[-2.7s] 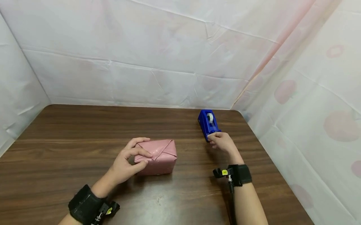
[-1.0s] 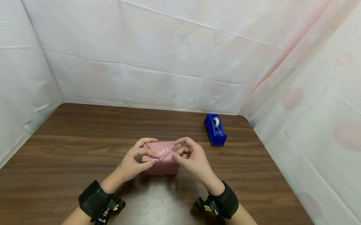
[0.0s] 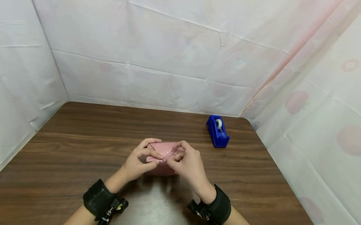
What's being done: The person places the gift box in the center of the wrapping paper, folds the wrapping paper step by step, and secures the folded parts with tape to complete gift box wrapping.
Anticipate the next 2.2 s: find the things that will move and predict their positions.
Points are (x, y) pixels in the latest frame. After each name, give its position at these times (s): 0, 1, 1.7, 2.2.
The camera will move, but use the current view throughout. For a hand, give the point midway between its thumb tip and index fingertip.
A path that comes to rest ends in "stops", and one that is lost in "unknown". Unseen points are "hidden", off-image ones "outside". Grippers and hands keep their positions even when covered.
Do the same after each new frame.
right hand: (171, 156) (169, 156) (167, 161) (168, 162)

